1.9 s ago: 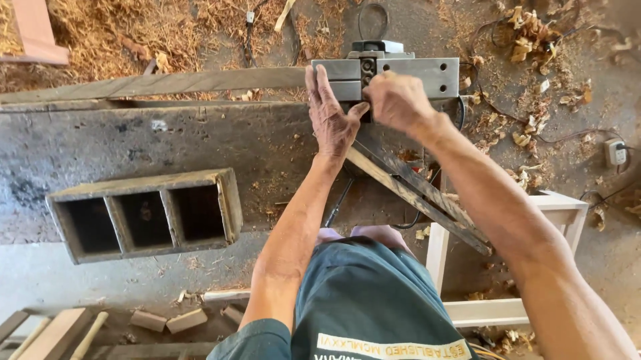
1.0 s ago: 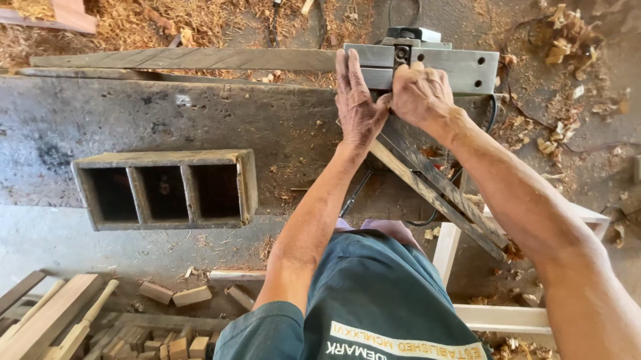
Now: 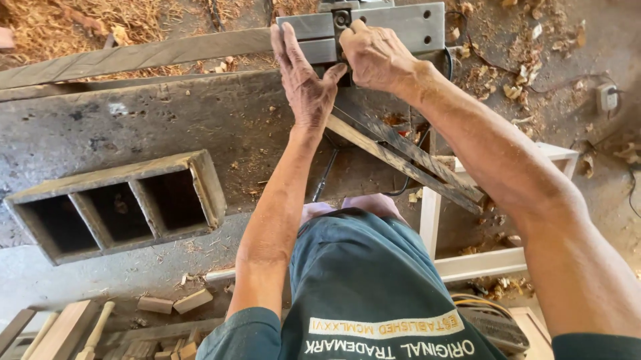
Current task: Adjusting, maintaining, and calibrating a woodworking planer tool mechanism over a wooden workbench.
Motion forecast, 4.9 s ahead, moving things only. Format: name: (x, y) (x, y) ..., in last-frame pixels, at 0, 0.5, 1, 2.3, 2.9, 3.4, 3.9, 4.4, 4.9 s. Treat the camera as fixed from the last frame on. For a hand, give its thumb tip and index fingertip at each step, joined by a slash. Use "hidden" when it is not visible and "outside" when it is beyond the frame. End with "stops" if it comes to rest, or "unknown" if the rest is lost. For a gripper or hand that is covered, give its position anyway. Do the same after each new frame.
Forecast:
bundle of thin wooden strips: (397, 156) (397, 156) (397, 156) (395, 151) (411, 154) (502, 140) (451, 86) (416, 77) (415, 73)
left hand: (343, 64)/(281, 23) (343, 65)/(282, 26) (306, 73)/(252, 42) (353, 140)/(366, 128) (377, 136)/(409, 115) (509, 90)/(572, 81) (378, 153)/(383, 140) (318, 189)/(319, 173) (298, 196)/(295, 178)
right hand: (358, 51)/(356, 48) (355, 56)/(356, 47) (361, 55)/(357, 53) (449, 183)/(449, 158) (434, 210)/(458, 181) (466, 218)/(481, 182) (442, 97)/(439, 103) (403, 79)/(404, 88) (410, 66)/(404, 78)

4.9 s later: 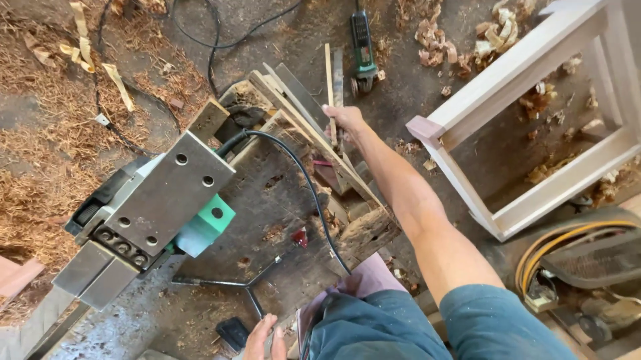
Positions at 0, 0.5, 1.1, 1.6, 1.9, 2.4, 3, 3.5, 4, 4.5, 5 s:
bundle of thin wooden strips: (335, 105) (330, 103) (312, 131) (312, 131) (312, 131) (312, 131) hidden hidden hidden hidden hidden
left hand: (279, 331)/(268, 318) (283, 326)/(273, 315) (285, 325)/(279, 314) outside/(283, 358) (283, 358)/(286, 353) (279, 347)/(280, 339) outside outside outside outside (271, 356)/(280, 348)
right hand: (322, 107)/(328, 117) (315, 125)/(334, 114) (355, 176)/(360, 181) (342, 348)/(344, 338) (427, 316)/(431, 317) outside outside (267, 321)/(263, 317) (163, 259)/(165, 256) (164, 248)/(165, 240) (156, 244)/(151, 238)

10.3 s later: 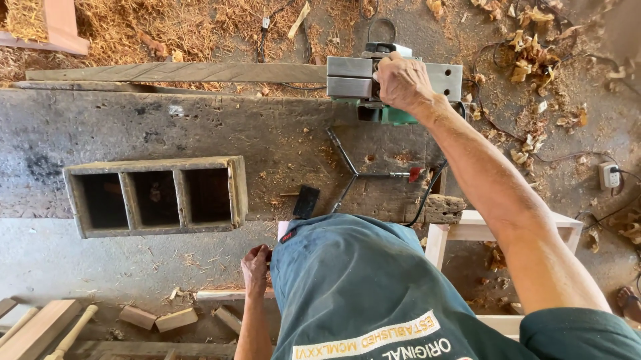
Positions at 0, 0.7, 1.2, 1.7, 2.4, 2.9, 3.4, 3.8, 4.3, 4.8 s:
Y-shaped metal socket wrench: (356, 175) (356, 175) (356, 175) (356, 175) (356, 175) (355, 171) (357, 184) (369, 182) (383, 170) (372, 153)
left hand: (264, 245)/(268, 244) (263, 242)/(267, 242) (263, 243)/(267, 243) (265, 243)/(269, 242) (295, 210)/(294, 208) (325, 188)/(322, 186) (368, 188)/(371, 176) (381, 186)/(384, 175) (378, 122)/(375, 130) (355, 108)/(353, 118)
right hand: (387, 77)/(389, 79) (384, 77)/(388, 76) (385, 62)/(388, 65) (384, 82)/(388, 87) (388, 93)/(392, 93) (365, 184)/(363, 170) (371, 188)/(365, 173) (374, 184)/(372, 173) (375, 178)/(377, 167) (366, 158)/(373, 146)

